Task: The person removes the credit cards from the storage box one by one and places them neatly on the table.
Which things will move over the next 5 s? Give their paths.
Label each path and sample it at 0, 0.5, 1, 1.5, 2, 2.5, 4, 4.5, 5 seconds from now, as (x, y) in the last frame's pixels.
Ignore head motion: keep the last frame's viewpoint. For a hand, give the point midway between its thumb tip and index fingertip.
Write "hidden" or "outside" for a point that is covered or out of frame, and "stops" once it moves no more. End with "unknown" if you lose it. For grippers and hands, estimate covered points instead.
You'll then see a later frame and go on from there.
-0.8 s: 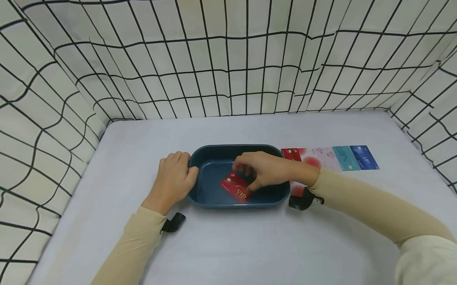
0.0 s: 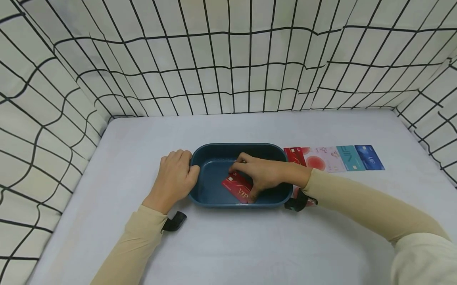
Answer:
red VIP credit card: (238, 187) (242, 188) (239, 185) (236, 179) (237, 176) (242, 175) (294, 160) (321, 161) (327, 170)
right hand: (229, 187) (231, 186) (229, 176) (229, 170) (231, 168) (235, 166) (291, 149) (317, 152) (325, 160)

